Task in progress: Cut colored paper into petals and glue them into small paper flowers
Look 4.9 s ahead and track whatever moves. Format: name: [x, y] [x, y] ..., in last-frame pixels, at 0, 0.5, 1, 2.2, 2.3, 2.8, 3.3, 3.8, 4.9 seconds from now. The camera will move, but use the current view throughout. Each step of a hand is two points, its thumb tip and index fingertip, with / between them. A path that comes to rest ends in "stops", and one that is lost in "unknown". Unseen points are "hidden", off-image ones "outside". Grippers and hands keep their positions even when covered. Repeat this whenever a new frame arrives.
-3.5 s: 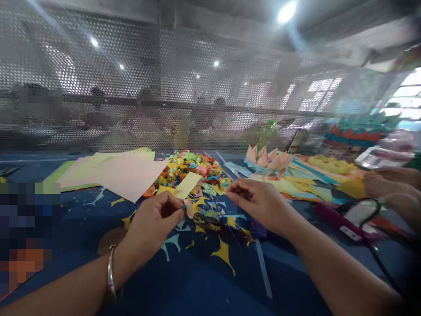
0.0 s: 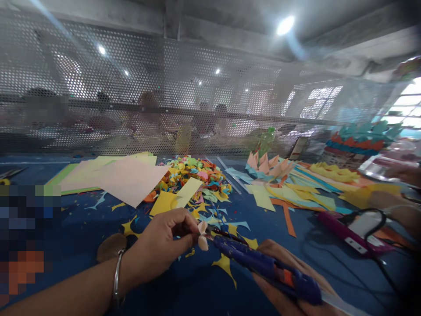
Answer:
small peach paper flower: [203, 235] [202, 234] [194, 217] [191, 217] [191, 217] [191, 214] [198, 218] stops
left hand: [205, 235]/[200, 239] [205, 235]/[199, 237] [195, 219]/[187, 217] [189, 214]/[187, 212] [190, 213]/[187, 212] [189, 217]/[187, 214] [192, 225]/[193, 225] [191, 227]/[194, 228] [188, 223]/[192, 223]

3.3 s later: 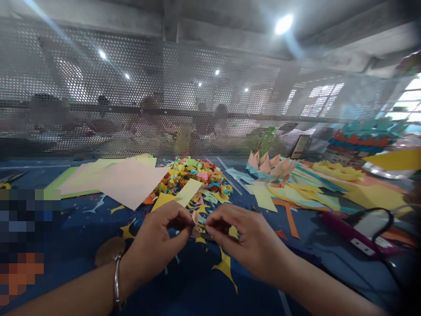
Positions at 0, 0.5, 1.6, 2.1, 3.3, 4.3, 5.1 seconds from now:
small peach paper flower: [196, 220] [197, 223] [196, 222] [197, 220] [197, 228] [199, 233] [198, 232]
left hand: [191, 228]/[192, 228] [189, 230]/[193, 231] [187, 226]/[190, 226] [188, 225]/[191, 227] [199, 226]/[199, 218] [203, 235]/[196, 238] [202, 239]/[199, 235]
right hand: [211, 229]/[210, 235] [210, 230]/[206, 232] [209, 229]/[203, 220] [209, 228]/[202, 225] [208, 228]/[204, 229] [209, 234]/[201, 237] [207, 237]/[199, 235]

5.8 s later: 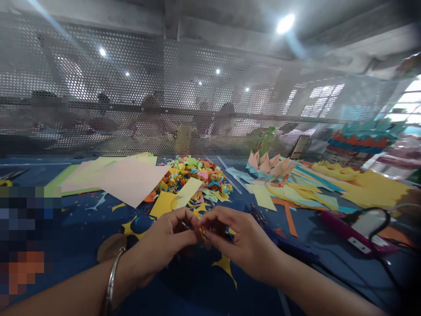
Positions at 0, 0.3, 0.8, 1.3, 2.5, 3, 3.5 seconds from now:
small peach paper flower: [199, 232] [200, 231] [200, 232] [199, 233] [194, 222] [197, 224] [201, 228]
left hand: [205, 236]/[200, 231] [203, 234]/[199, 232] [206, 237]/[200, 230] [209, 237]/[201, 233] [198, 218]/[191, 219] [198, 219]/[192, 219] [202, 224]/[195, 222]
right hand: [208, 233]/[200, 231] [208, 233]/[200, 230] [209, 231]/[201, 229] [209, 234]/[201, 232] [209, 226]/[205, 223] [211, 226]/[205, 228] [212, 229]/[204, 234]

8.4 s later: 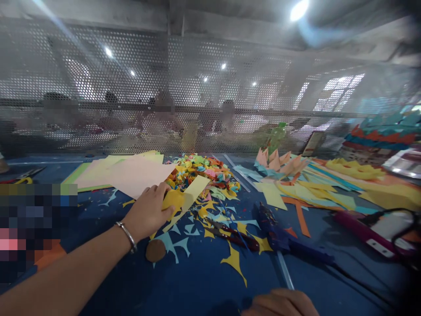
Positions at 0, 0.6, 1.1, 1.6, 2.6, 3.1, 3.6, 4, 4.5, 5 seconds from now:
bright yellow paper piece: [173, 201] [179, 197] [171, 186] [176, 193] [180, 203] [181, 203] [180, 208] [181, 207] [170, 212] [170, 212]
pale yellow paper strip: [195, 190] [195, 190] [195, 190] [195, 190] [196, 187] [197, 180] [204, 179] [200, 185] [190, 187] [164, 167]
left hand: [171, 206]/[172, 194] [171, 185]/[171, 188] [168, 181]/[166, 178] [174, 183]/[174, 189] [183, 213]/[194, 204] [182, 209]/[187, 203] [188, 201]/[188, 177] [178, 214]/[188, 186] [187, 190]/[182, 190] [169, 175]/[159, 176]

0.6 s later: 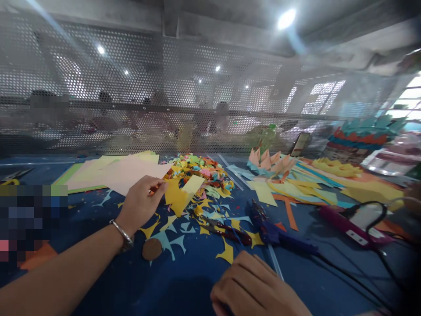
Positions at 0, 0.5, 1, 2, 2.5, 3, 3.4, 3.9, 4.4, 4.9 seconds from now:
bright yellow paper piece: [176, 196] [167, 185] [173, 192] [176, 201] [177, 201] [176, 206] [177, 205] [166, 210] stops
pale yellow paper strip: [192, 186] [192, 186] [192, 186] [192, 186] [193, 179] [199, 178] [195, 184] [186, 185] [160, 166] [167, 170]
small brown cardboard disc: [152, 249] [152, 249] [152, 249] [152, 249] [152, 249] [152, 249] [152, 249] [152, 249] [152, 249] [163, 237]
left hand: [167, 184]/[167, 188] [165, 181]/[163, 178] [170, 182]/[170, 188] [179, 212]/[190, 203] [179, 207]/[183, 202] [184, 199]/[184, 176] [174, 213]/[184, 185] [183, 188]/[178, 189] [165, 174]/[156, 175] [170, 177]/[162, 173]
right hand: [221, 282]/[220, 303] [207, 206]/[205, 213] [157, 257]/[165, 243] [203, 185]/[201, 187] [210, 176]/[205, 172] [216, 169]/[211, 168] [211, 174]/[207, 172] [209, 177]/[204, 175] [164, 251]/[163, 235] [169, 234]/[167, 244]

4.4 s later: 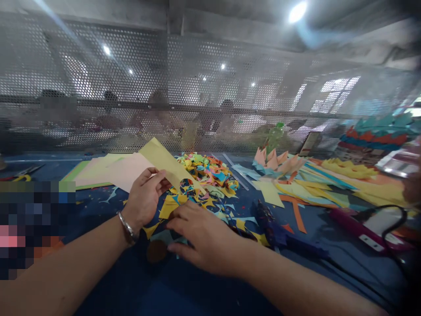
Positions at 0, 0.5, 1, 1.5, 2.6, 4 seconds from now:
pale yellow paper strip: [164, 164] [172, 168] [189, 177] [191, 180] [187, 185] [183, 182]
small brown cardboard disc: [157, 251] [168, 235] [196, 196] [194, 202] [195, 206] [189, 203]
left hand: [169, 172]/[160, 173] [174, 175]/[166, 171] [193, 192]/[200, 186] [197, 202]/[202, 187] [204, 207]/[200, 198] [195, 204]/[196, 195]
right hand: [168, 248]/[167, 233] [174, 232]/[171, 242] [202, 191]/[200, 197] [200, 194]/[200, 197] [199, 199]/[210, 204] [251, 224]/[243, 225]

